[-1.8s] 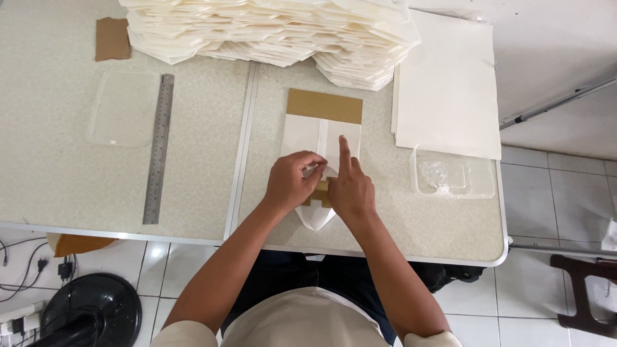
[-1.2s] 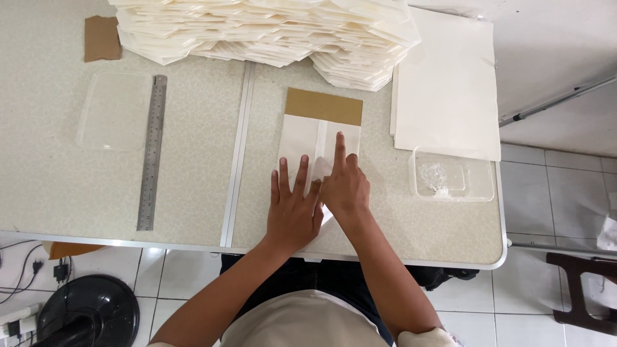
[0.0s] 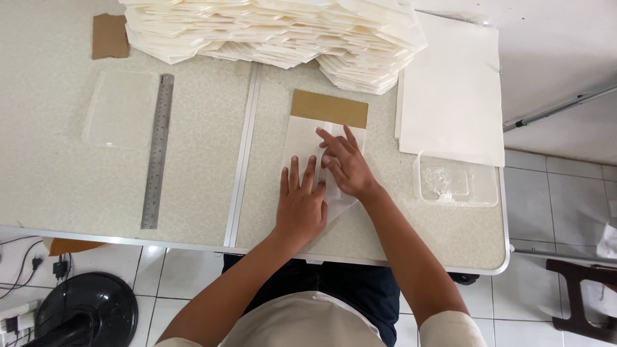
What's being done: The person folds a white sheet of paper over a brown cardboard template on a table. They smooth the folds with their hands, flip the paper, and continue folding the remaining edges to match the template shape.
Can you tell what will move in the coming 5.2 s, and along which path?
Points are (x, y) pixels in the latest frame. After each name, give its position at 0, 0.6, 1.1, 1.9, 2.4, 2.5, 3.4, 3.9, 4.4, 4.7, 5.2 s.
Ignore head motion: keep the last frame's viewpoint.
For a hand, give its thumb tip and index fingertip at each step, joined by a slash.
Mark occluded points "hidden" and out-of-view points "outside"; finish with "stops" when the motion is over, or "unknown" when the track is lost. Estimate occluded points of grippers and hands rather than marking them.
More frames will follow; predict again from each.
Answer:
left hand: (321, 201)/(324, 185) (324, 196)/(324, 165) (326, 195)/(319, 162) (330, 165)/(328, 155) (330, 161)/(327, 159) (328, 154)/(325, 159) (322, 151)/(323, 154) (327, 152)/(324, 148) stops
right hand: (325, 156)/(317, 131) (335, 150)/(329, 126) (327, 143)/(328, 113) (343, 141)/(347, 116) (341, 139)/(349, 116) (339, 138)/(348, 116) (335, 135)/(343, 115) (334, 132)/(340, 112) (335, 131)/(343, 112) (333, 130)/(340, 110) (340, 136)/(345, 115)

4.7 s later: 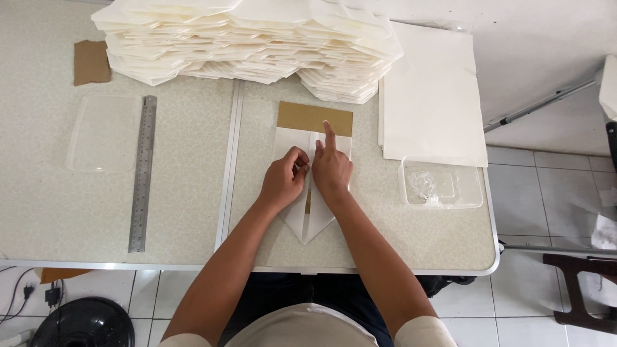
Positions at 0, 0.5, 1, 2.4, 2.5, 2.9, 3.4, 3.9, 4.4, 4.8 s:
left hand: (306, 167)/(307, 163) (308, 165)/(309, 162) (311, 164)/(311, 161) (312, 156)/(297, 140) (311, 154)/(294, 137) (310, 159)/(295, 138) (312, 160)/(294, 137) (314, 160)/(293, 136) (310, 157)/(299, 138) (316, 157)/(299, 136)
right hand: (317, 143)/(324, 124) (324, 150)/(328, 129) (324, 154)/(331, 130) (327, 170)/(340, 141) (324, 173)/(341, 143) (322, 169)/(338, 140) (321, 166)/(330, 138) (320, 181)/(325, 155) (320, 175)/(324, 149) (320, 176)/(322, 150)

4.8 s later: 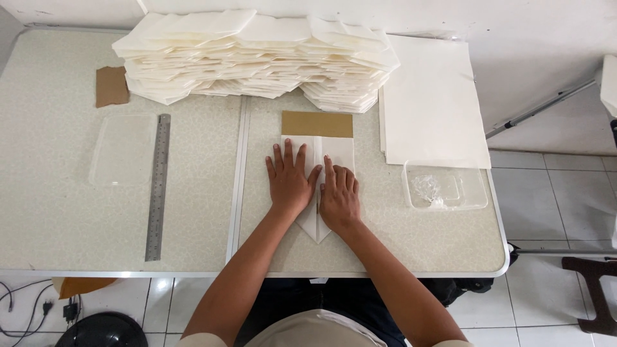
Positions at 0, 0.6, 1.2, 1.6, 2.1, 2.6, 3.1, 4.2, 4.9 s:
left hand: (320, 166)/(304, 147) (321, 167)/(305, 144) (317, 163)/(307, 141) (317, 158)/(309, 135) (317, 166)/(306, 134) (316, 162)/(304, 130) (313, 161)/(304, 133) (312, 161)/(303, 135) (308, 161)/(302, 136)
right hand: (326, 185)/(326, 159) (327, 186)/(326, 160) (329, 185)/(327, 160) (329, 186)/(328, 161) (329, 186)/(328, 161) (325, 193)/(331, 166) (333, 202)/(342, 174) (318, 220)/(347, 180) (312, 164)/(332, 138)

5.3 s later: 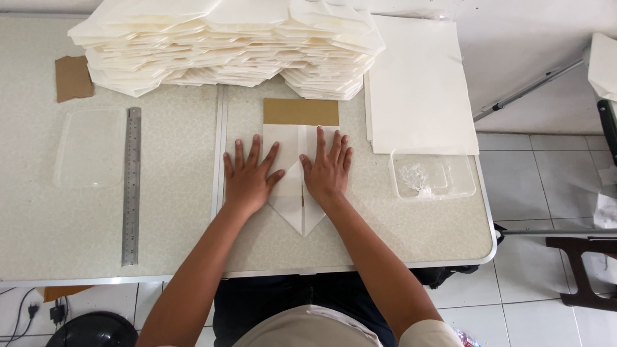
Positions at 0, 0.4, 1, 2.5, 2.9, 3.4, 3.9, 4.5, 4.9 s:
left hand: (284, 169)/(276, 145) (280, 183)/(272, 156) (292, 219)/(270, 162) (326, 207)/(302, 155) (324, 202)/(302, 155) (321, 196)/(301, 157) stops
right hand: (302, 155)/(320, 129) (303, 155)/(320, 131) (302, 155)/(322, 130) (310, 156)/(328, 129) (316, 160)/(330, 131) (374, 181)/(388, 157) (414, 191)/(425, 187) stops

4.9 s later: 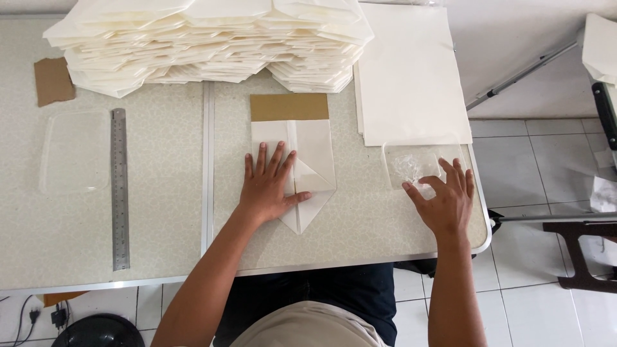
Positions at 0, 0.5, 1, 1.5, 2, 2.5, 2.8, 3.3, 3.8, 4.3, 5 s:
left hand: (312, 193)/(293, 153) (305, 187)/(294, 155) (281, 179)/(293, 158) (282, 179)/(293, 156) (284, 180)/(293, 156) (284, 180)/(293, 157) (284, 180)/(294, 156) (284, 180)/(294, 156) (285, 180)/(282, 165) (283, 181)/(281, 179) (286, 201)/(287, 198)
right hand: (408, 181)/(420, 182) (409, 183)/(423, 181) (404, 178)/(416, 165) (287, 191)/(293, 170) (286, 192)/(289, 173) (286, 197)/(291, 176) (285, 193)/(287, 169) (287, 192)/(290, 169) (307, 181)/(307, 141) (309, 179)/(301, 151) (313, 192)/(295, 173)

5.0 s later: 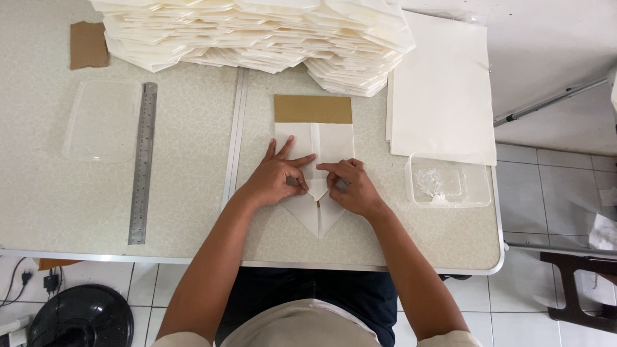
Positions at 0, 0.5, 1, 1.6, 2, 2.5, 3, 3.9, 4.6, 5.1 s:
left hand: (306, 195)/(307, 191) (312, 207)/(315, 200) (320, 198)/(315, 194) (307, 207)/(308, 198) (308, 183)/(303, 156) (325, 201)/(306, 156) (320, 200)/(302, 159) (307, 182)/(301, 163) stops
right hand: (333, 189)/(318, 168) (315, 198)/(316, 163) (333, 186)/(322, 156) (336, 175)/(343, 140) (341, 175)/(367, 148) (317, 191)/(355, 144) (319, 196)/(333, 157) (320, 213)/(314, 198) (316, 214)/(314, 192) (320, 216)/(313, 198)

